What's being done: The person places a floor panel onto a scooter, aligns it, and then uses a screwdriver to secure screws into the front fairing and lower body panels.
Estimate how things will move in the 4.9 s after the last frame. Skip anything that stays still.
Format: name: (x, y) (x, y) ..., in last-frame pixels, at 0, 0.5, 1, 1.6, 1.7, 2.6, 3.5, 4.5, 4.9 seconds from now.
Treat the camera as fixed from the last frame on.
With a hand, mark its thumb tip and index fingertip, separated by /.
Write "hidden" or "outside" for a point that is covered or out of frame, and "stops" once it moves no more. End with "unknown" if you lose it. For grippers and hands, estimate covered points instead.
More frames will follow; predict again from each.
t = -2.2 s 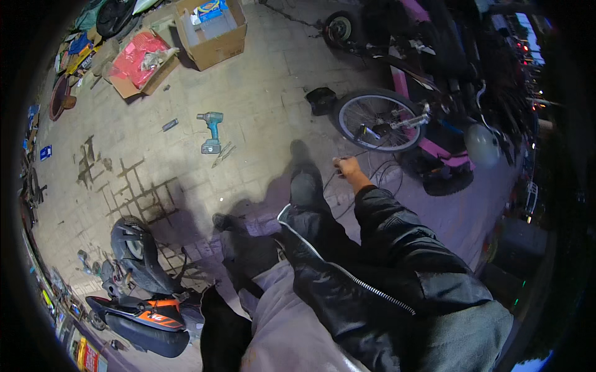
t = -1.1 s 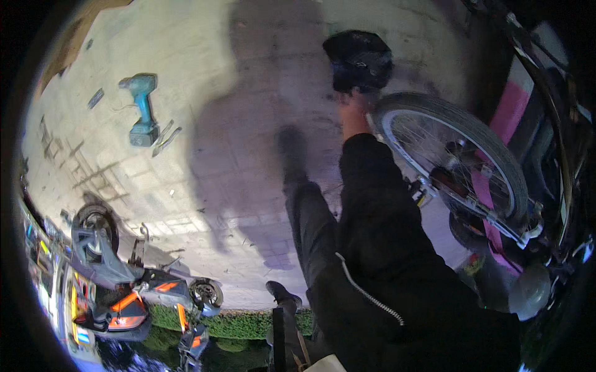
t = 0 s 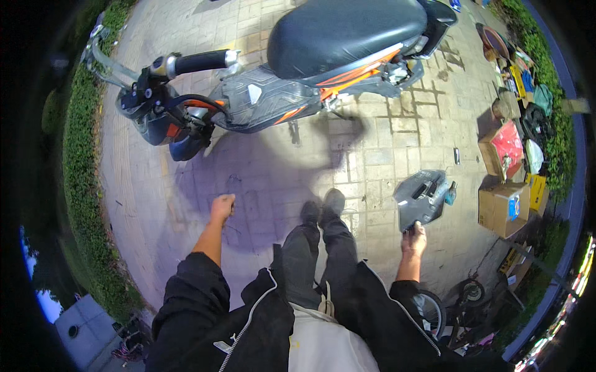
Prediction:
dark tinted plastic windshield panel: (420, 198) (316, 141) (295, 136) (300, 135) (298, 134) (266, 103) (264, 90) (263, 94) (255, 106)
grey textured scooter floor panel: (265, 98) (265, 98) (267, 91) (254, 89) (253, 88) (228, 82) (225, 84) (229, 82) (242, 84)
left hand: (233, 197)/(234, 203) (232, 127)/(223, 130) (230, 117)/(227, 118) (209, 105)/(209, 99) (211, 102)/(211, 96) (197, 98)/(192, 92) (201, 101)/(196, 95) (203, 101)/(199, 96) (207, 107)/(204, 100)
right hand: (418, 223)/(417, 222) (334, 159)/(335, 165) (320, 142)/(322, 149) (322, 129)/(320, 132) (320, 126)/(319, 129) (283, 86)/(282, 88) (270, 73)/(273, 70) (270, 81)/(271, 75) (291, 99)/(291, 97)

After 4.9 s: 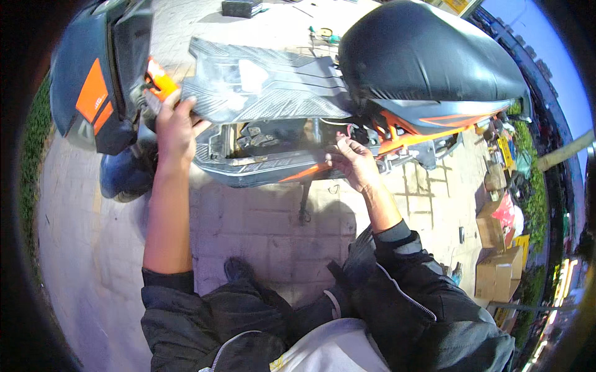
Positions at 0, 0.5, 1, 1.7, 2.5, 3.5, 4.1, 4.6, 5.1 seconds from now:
grey textured scooter floor panel: (270, 84) (275, 131) (282, 125) (274, 131) (276, 131) (288, 135) (282, 132) (280, 130) (277, 126)
left hand: (190, 100)/(188, 89) (188, 147)/(187, 136) (197, 138)/(195, 127) (201, 138)/(199, 128) (203, 138)/(202, 129) (203, 147)/(191, 137) (200, 152)/(189, 141) (212, 156)/(200, 143) (217, 158)/(203, 143)
right hand: (340, 141)/(334, 140) (342, 152)/(333, 157) (340, 145)/(333, 149) (347, 143)/(341, 146) (349, 143)/(343, 145) (335, 159)/(347, 142) (347, 156)/(349, 144) (319, 137)/(334, 113) (298, 109)/(308, 90)

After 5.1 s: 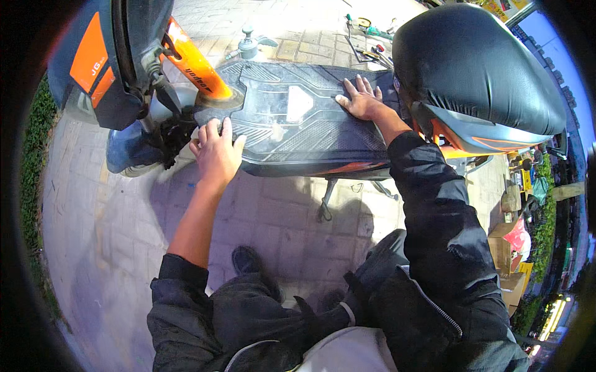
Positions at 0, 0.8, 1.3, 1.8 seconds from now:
grey textured scooter floor panel: (312, 113) (315, 117) (315, 113) (317, 96)
left hand: (241, 140)/(227, 121) (238, 140)/(230, 124) (239, 120)/(224, 120) (217, 74)/(224, 72)
right hand: (337, 98)/(349, 80) (271, 158)/(274, 127) (299, 154)/(312, 127) (325, 129)/(323, 107)

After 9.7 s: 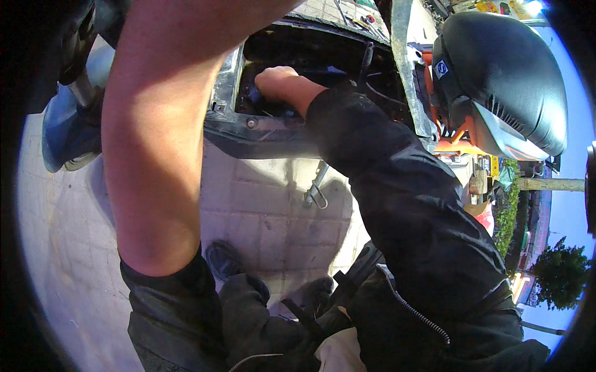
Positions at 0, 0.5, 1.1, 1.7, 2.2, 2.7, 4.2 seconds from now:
grey textured scooter floor panel: hidden (360, 48) (325, 76) (324, 80) (317, 81) (323, 76) (323, 76)
right hand: (268, 93)/(265, 90) (252, 89)/(250, 93) (325, 173)/(315, 182) (341, 79)/(336, 115) (354, 31)/(352, 45) (282, 125)/(281, 112) (226, 52)/(236, 20)

